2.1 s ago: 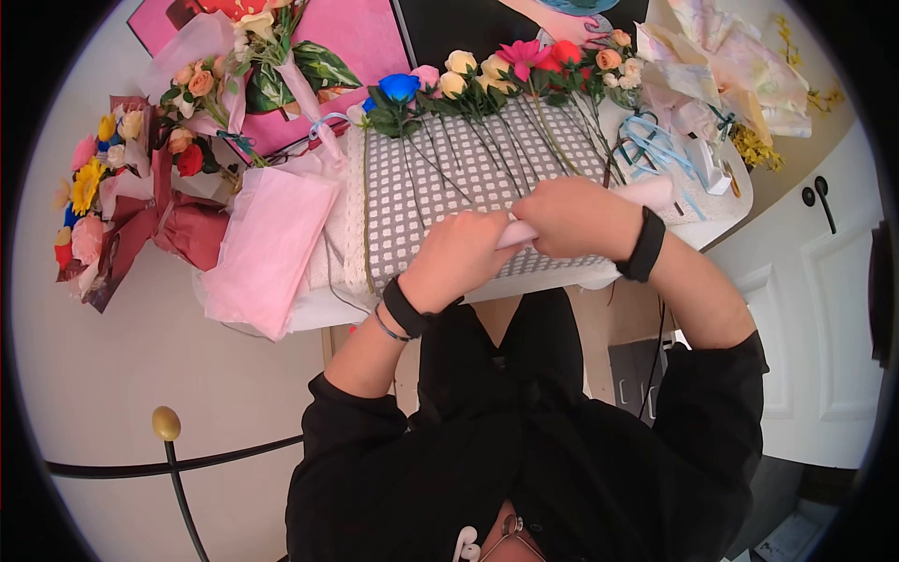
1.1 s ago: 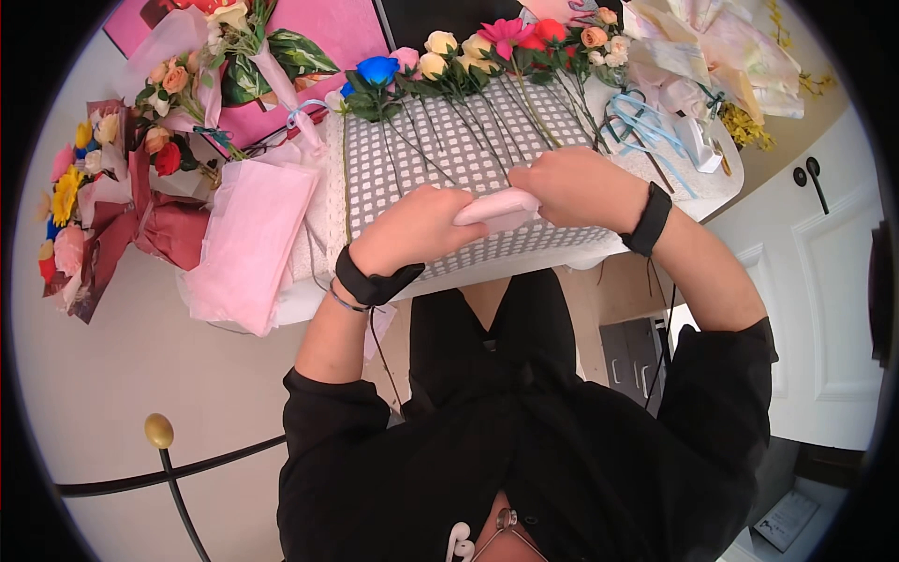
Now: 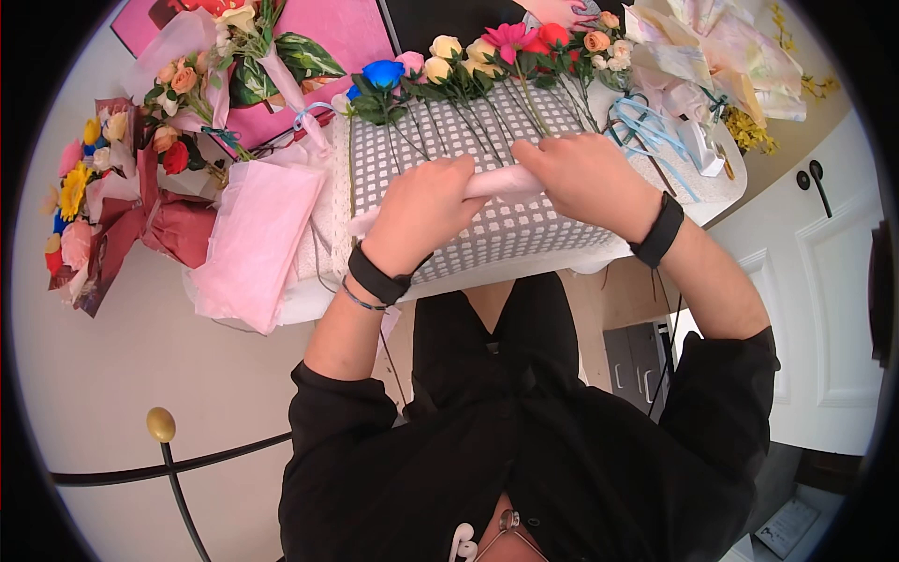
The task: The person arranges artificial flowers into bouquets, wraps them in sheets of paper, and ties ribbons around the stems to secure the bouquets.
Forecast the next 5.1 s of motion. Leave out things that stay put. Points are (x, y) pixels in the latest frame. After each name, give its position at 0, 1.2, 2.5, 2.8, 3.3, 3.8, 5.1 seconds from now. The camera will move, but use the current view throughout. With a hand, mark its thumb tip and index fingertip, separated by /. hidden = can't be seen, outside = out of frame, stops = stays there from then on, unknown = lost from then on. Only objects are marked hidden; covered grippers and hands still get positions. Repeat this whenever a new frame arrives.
pale pink wrapping paper cone: (499, 183) (511, 189) (481, 158) (478, 150) (475, 147) (473, 156) (489, 181)
left hand: (485, 201)/(467, 190) (531, 214)/(509, 199) (496, 208)/(475, 182) (500, 197)/(475, 180) (496, 187)/(463, 175) (492, 206)/(487, 181) (500, 255)/(522, 252)
right hand: (554, 179)/(536, 161) (555, 178)/(534, 158) (512, 211)/(515, 196) (521, 205)/(522, 190) (520, 195)/(524, 181) (511, 181)/(512, 173) (493, 215)/(462, 184)

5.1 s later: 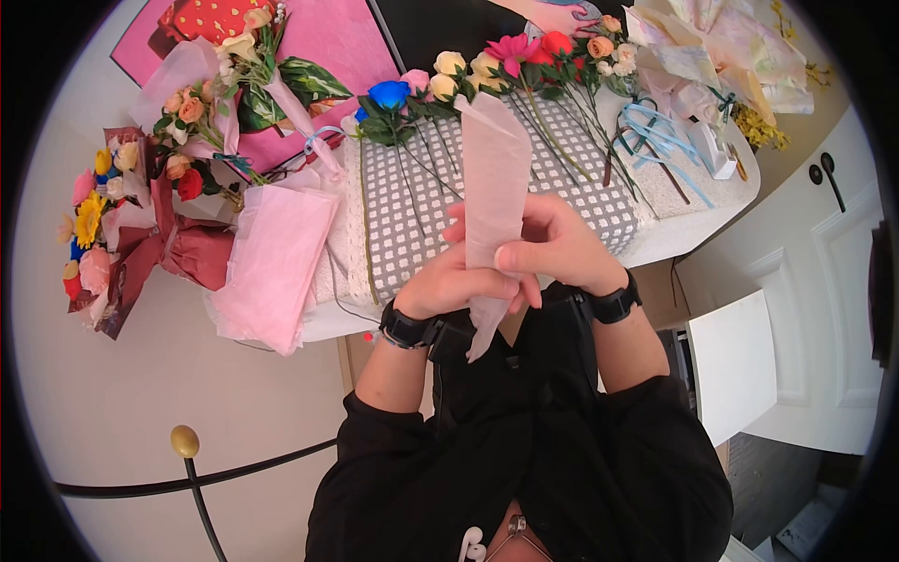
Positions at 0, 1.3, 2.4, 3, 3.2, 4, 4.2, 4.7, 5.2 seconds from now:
pale pink wrapping paper cone: (493, 211) (561, 213) (588, 224) (606, 229) (591, 227) (413, 279) (359, 305) (325, 340) (349, 312)
white rose: (350, 125) (350, 125) (350, 125) (350, 125) (350, 125) (350, 125) (350, 125) (341, 128) (360, 9)
left hand: (507, 284)/(530, 279) (522, 270)/(512, 263) (518, 302)/(498, 292) (526, 339)/(532, 337) (520, 340)/(516, 317) (449, 328)/(452, 313) (398, 324)/(405, 320) (356, 366)/(348, 349) (375, 340)/(370, 321)
right hand: (497, 248)/(467, 216) (521, 213)/(518, 185) (542, 236)/(548, 209) (567, 234)/(570, 214) (547, 236)/(554, 215) (421, 335)/(392, 299) (380, 236)/(378, 234) (351, 182)/(363, 188) (362, 149)/(375, 165)

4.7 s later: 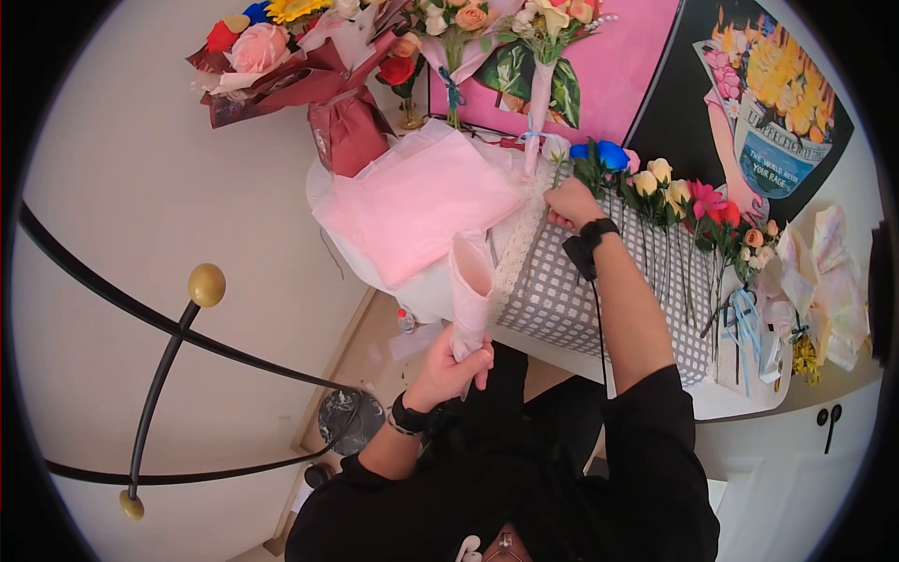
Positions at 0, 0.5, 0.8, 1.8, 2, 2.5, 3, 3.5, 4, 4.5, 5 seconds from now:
pale pink wrapping paper cone: (471, 309) (511, 303) (565, 321) (587, 329) (590, 319) (610, 304) (622, 301) (626, 302) (636, 328) (628, 311) (615, 303)
white rose: (556, 146) (685, 107) (694, 113) (721, 134) (726, 138) (712, 138) (702, 145) (709, 150) (729, 148) (713, 153) (675, 144)
left hand: (486, 352)/(484, 332) (518, 341)/(521, 323) (563, 359)/(562, 343) (586, 359)/(585, 325) (588, 351)/(585, 307) (599, 341)/(597, 284) (604, 318)/(607, 302) (611, 318)/(609, 303) (621, 330)/(631, 311) (639, 338)/(635, 322) (627, 324)/(623, 321)
right hand: (550, 197)/(553, 209) (652, 213)/(647, 229) (800, 214)/(780, 217) (705, 218)/(689, 226) (668, 246)/(654, 250) (683, 233)/(651, 218) (672, 242)/(655, 235) (672, 244)/(658, 238) (697, 249)/(679, 240) (685, 257)/(674, 236) (675, 252)/(668, 230)

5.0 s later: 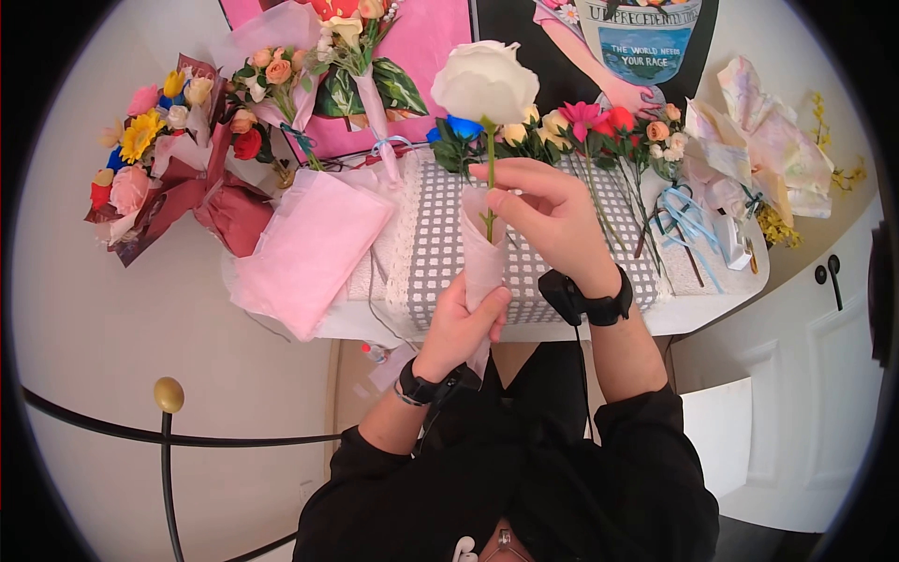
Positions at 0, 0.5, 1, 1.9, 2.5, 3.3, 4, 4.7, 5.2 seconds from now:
pale pink wrapping paper cone: (482, 274) (492, 280) (490, 282) (460, 280) (424, 284) (410, 283) (393, 300) (442, 285) (451, 281)
white rose: (485, 84) (494, 110) (478, 133) (432, 139) (370, 154) (356, 162) (343, 174) (418, 152) (442, 150)
large blue rose: (462, 128) (462, 128) (462, 128) (462, 128) (462, 128) (462, 128) (475, 114) (614, 19) outside
left hand: (503, 290)/(501, 288) (510, 295)/(509, 293) (509, 294)/(508, 289) (482, 290)/(484, 291) (440, 285)/(446, 286) (431, 288)/(437, 290) (413, 305)/(418, 306) (461, 293)/(463, 294) (471, 293)/(470, 297)
right hand: (492, 200)/(479, 180) (500, 171)/(482, 170) (494, 199)/(482, 186) (538, 201)/(524, 196) (648, 200)/(650, 200) (593, 163)/(594, 164) (460, 158)/(469, 165) (523, 76)/(527, 89) (494, 74)/(509, 91)

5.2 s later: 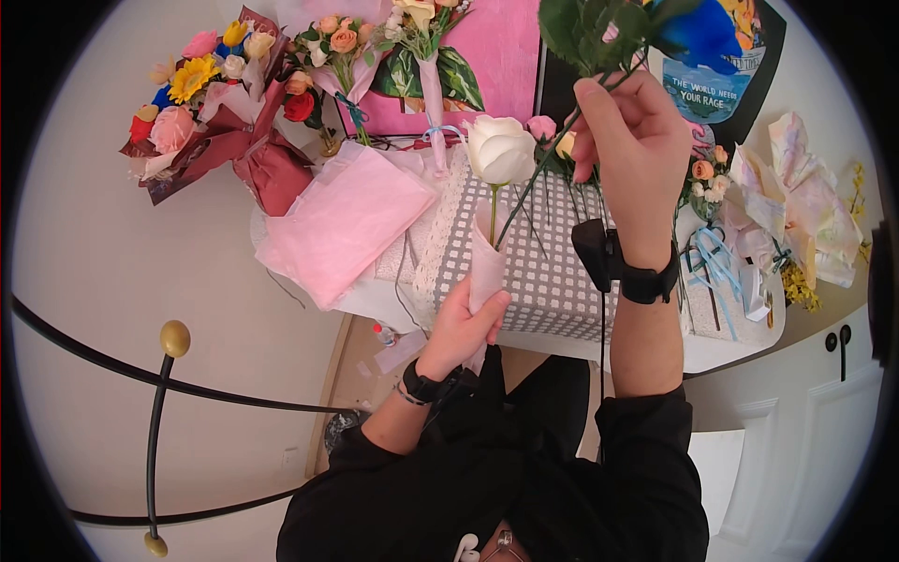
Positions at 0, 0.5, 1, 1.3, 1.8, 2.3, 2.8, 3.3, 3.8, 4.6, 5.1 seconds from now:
pale pink wrapping paper cone: (486, 278) (488, 279) (478, 284) (473, 299) (475, 290) (480, 286) (490, 286) (487, 293) (479, 299) (477, 285) (487, 287)
white rose: (500, 149) (487, 151) hidden hidden hidden (449, 117) (500, 119) (525, 143) (508, 142) (475, 137) (495, 143)
large blue rose: (697, 28) (567, 8) (483, 99) (441, 159) (460, 141) (478, 151) (468, 174) (409, 161) (409, 165) (395, 175) (416, 169)
left hand: (503, 293)/(501, 297) (506, 297)/(504, 285) (500, 291)/(499, 281) (497, 292)/(497, 284) (498, 292)/(498, 283) (502, 293)/(503, 290) (511, 300)/(512, 294) (512, 297)/(515, 284) (510, 292)/(508, 276) (496, 283)/(498, 279) (508, 290)/(510, 282)
right hand: (576, 88)/(586, 106) (490, 109)/(510, 112) (460, 202)/(479, 205) (454, 231)/(465, 225) (456, 229)/(452, 209) (481, 236)/(472, 224) (476, 222)/(468, 218) (450, 206)/(462, 193) (457, 216)/(471, 216) (507, 249)/(508, 239) (488, 240)/(487, 203)

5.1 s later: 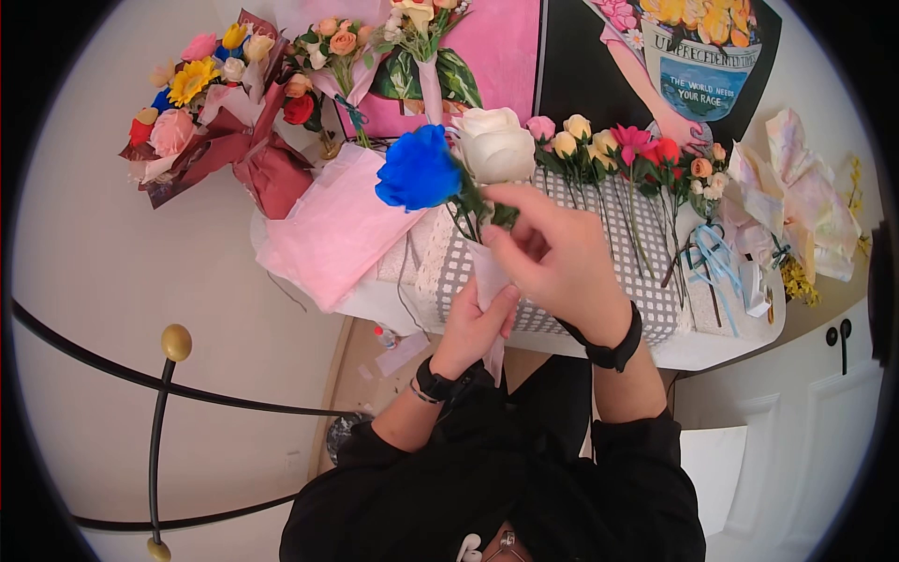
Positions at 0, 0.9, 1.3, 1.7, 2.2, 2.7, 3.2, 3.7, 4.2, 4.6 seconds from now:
pale pink wrapping paper cone: (490, 287) (491, 290) (468, 287) (434, 283) (429, 286) (443, 284) (471, 295) (476, 294) (485, 294) (485, 298)
white rose: (496, 143) (508, 160) (443, 153) (396, 161) (404, 162) (426, 156) (475, 163) (477, 157) (493, 151) (481, 153)
large blue rose: (419, 169) (431, 186) (376, 195) (339, 200) (343, 199) (365, 185) (404, 184) (407, 180) (432, 172) (417, 180)
pink rose: (541, 128) (541, 128) (541, 128) (541, 128) (546, 85) (579, 111) (646, 87) (614, 125) (581, 135) (545, 131)
left hand: (510, 289)/(513, 281) (512, 293)/(512, 280) (491, 293)/(493, 288) (454, 285)/(460, 285) (450, 290)/(455, 289) (461, 288)/(466, 288) (487, 308)/(492, 310) (491, 303)/(497, 305) (500, 307)/(505, 307) (503, 311)/(507, 309)
right hand: (492, 238)/(490, 202) (495, 240)/(505, 221) (536, 237)/(532, 211) (552, 192)/(555, 196) (548, 162)/(557, 163) (546, 147)/(535, 146) (609, 129)/(578, 108) (556, 175)/(536, 169) (529, 199)/(516, 197) (508, 235)/(495, 208)

